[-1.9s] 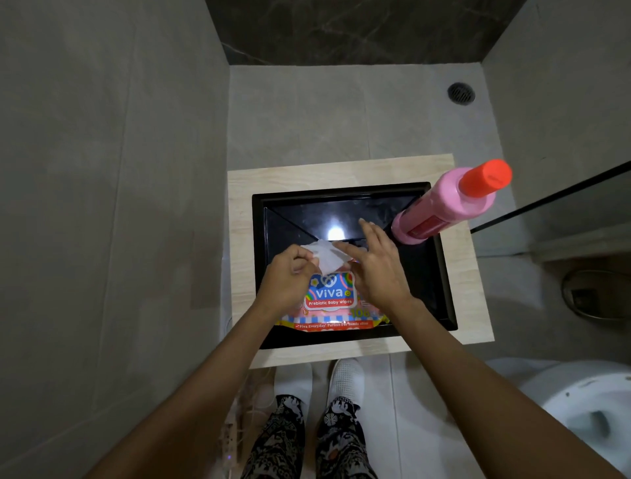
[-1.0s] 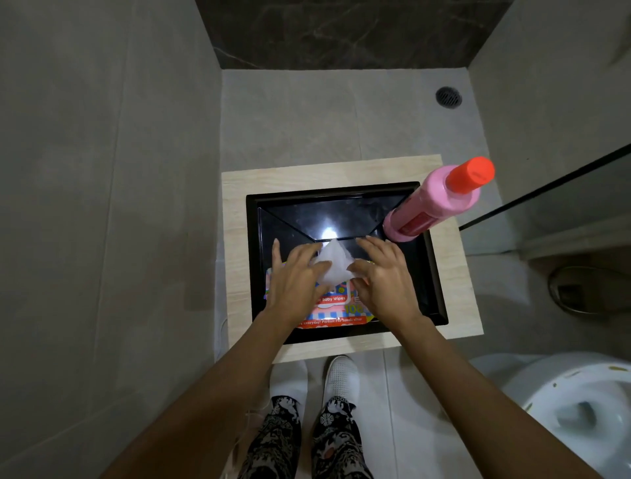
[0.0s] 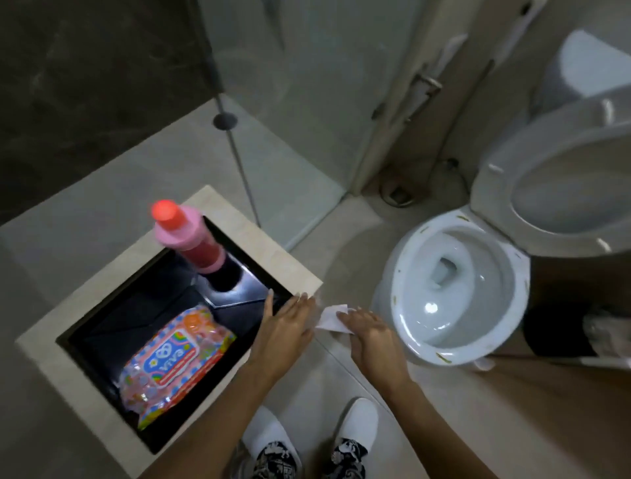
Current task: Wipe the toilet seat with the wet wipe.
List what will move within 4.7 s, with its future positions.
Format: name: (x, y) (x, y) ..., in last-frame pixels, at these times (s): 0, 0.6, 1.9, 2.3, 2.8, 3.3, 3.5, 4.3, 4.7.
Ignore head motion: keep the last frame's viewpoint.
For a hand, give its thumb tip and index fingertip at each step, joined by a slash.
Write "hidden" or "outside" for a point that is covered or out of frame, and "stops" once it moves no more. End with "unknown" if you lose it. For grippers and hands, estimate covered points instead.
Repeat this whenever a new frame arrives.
white wet wipe: (334, 318) (430, 336) (417, 341) (426, 346) (446, 352) (453, 351) (451, 351) (466, 352) (464, 353)
left hand: (308, 340)/(308, 310) (398, 337)/(402, 314) (400, 340)/(405, 320) (404, 339)/(409, 317) (405, 341)/(409, 318) (407, 341)/(411, 318) (420, 336)/(423, 317) (427, 336)/(427, 319) (427, 336)/(428, 318)
right hand: (357, 337)/(338, 316) (443, 348)/(442, 330) (407, 358)/(408, 338) (415, 359)/(419, 342) (435, 362)/(438, 348) (441, 363)/(445, 348) (437, 363)/(442, 348) (449, 363)/(455, 348) (453, 364)/(456, 349)

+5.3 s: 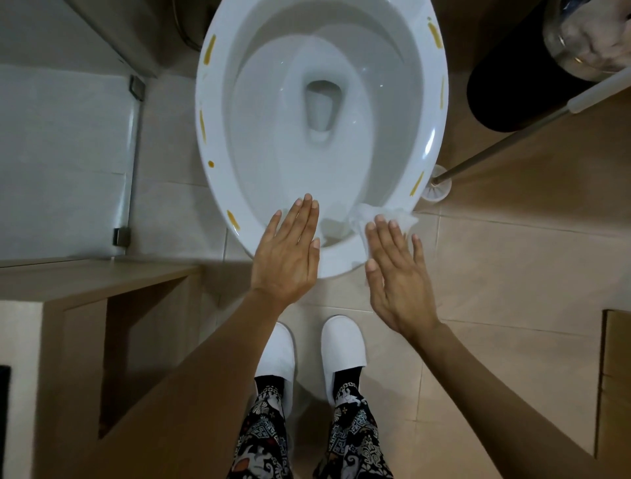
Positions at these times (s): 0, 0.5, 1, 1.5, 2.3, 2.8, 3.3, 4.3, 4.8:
white wet wipe: (381, 221) (387, 219) (407, 184) (414, 168) (424, 140) (381, 223) (354, 247) (425, 138) (430, 121)
left hand: (312, 238)/(309, 204) (311, 238)/(310, 204) (311, 238)/(311, 205) (311, 240)/(311, 206) (313, 238)/(312, 207) (313, 239)/(312, 206) (313, 238)/(311, 206) (378, 228)/(373, 198) (398, 216)/(405, 184)
right hand: (370, 256)/(371, 224) (373, 255)/(376, 221) (387, 220)/(397, 188) (395, 202)/(405, 170) (410, 172)/(421, 142) (372, 259)/(371, 225) (349, 285)/(343, 249) (421, 169)/(417, 139) (434, 153)/(425, 125)

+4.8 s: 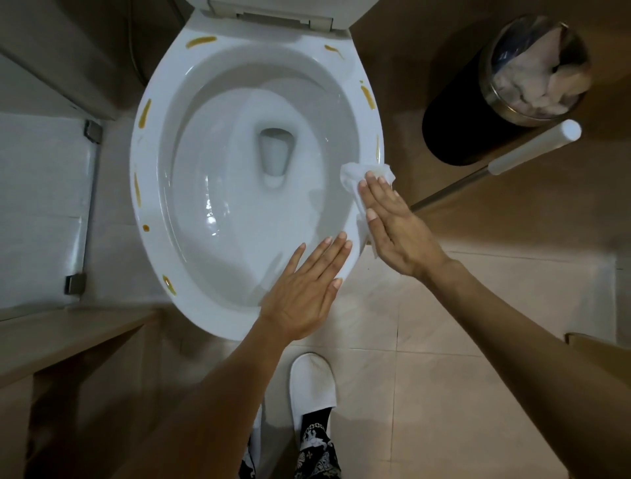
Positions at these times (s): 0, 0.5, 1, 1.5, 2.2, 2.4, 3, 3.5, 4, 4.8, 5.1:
white wet wipe: (365, 180) (366, 165) (366, 160) (367, 136) (362, 104) (360, 75) (366, 92) (358, 98) (342, 44) (342, 59) (331, 45)
right hand: (369, 211)/(363, 181) (366, 198)/(363, 167) (365, 194)/(361, 164) (367, 168)/(364, 138) (364, 134)/(364, 104) (354, 99)/(355, 70) (351, 122)/(352, 94) (358, 131)/(360, 100) (326, 69)/(334, 43) (332, 92)/(334, 61) (311, 76)/(316, 45)

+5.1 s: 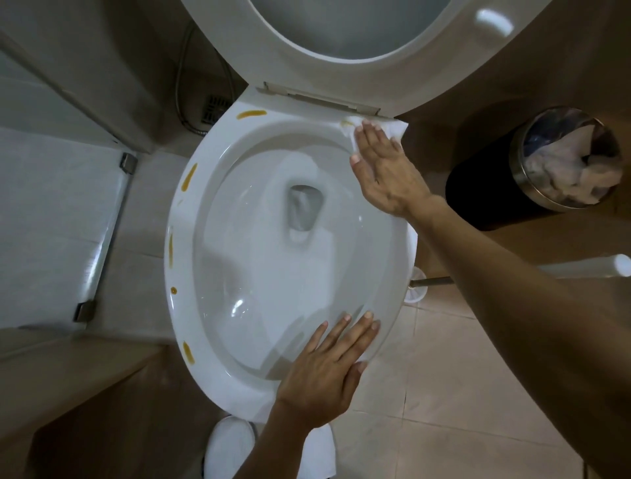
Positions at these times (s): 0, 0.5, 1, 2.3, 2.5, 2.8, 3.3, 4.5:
white wet wipe: (376, 130) (340, 120) (369, 134) (401, 239) (402, 220) (398, 191) (390, 175) (385, 163)
right hand: (354, 157)/(360, 127) (324, 151)/(327, 118) (350, 165)/(356, 134) (398, 277)/(395, 241) (399, 251)/(394, 219) (389, 221)/(376, 198) (385, 208)/(375, 196) (383, 199)/(367, 184)

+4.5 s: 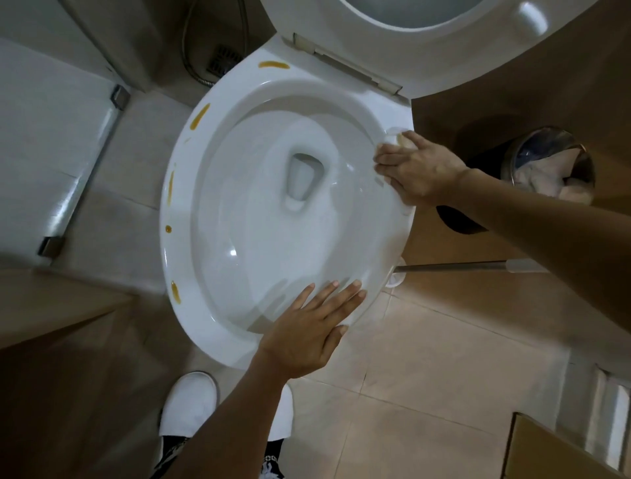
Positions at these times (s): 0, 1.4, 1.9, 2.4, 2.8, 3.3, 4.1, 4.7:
white wet wipe: (395, 143) (353, 89) (398, 174) (398, 172) (403, 162) (390, 227) (382, 247) (383, 247)
left hand: (343, 323)/(359, 288) (342, 324)/(358, 289) (343, 322)/(358, 290) (344, 322)/(358, 290) (343, 322)/(358, 290) (302, 347)/(313, 311) (258, 348)/(263, 306) (258, 348)/(263, 307)
right hand: (387, 177)/(374, 162) (362, 135)/(332, 107) (389, 205)/(389, 195) (395, 205)/(386, 174) (395, 193)/(382, 175) (383, 244)/(373, 231) (374, 265)/(362, 245) (379, 267)/(367, 245)

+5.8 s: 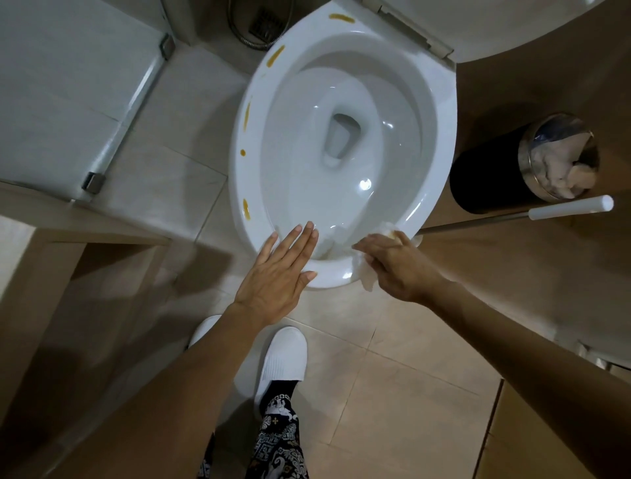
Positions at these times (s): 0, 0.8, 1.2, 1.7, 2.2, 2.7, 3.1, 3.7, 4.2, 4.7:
white wet wipe: (380, 247) (324, 261) (395, 234) (339, 257) (316, 264) (312, 257) (307, 256) (261, 204) (257, 194) (253, 145)
left hand: (310, 265)/(310, 232) (294, 269)/(296, 234) (292, 271)/(296, 235) (292, 268)/(292, 235) (300, 274)/(298, 235) (334, 279)/(333, 250) (330, 283)/(320, 251) (285, 221)/(261, 194) (280, 210)/(258, 179) (273, 165)/(252, 133)
right hand: (371, 258)/(356, 246) (320, 295)/(315, 259) (390, 260)/(387, 227) (331, 289)/(333, 252) (346, 255)/(355, 225) (402, 195)/(427, 179) (406, 187)/(440, 174) stops

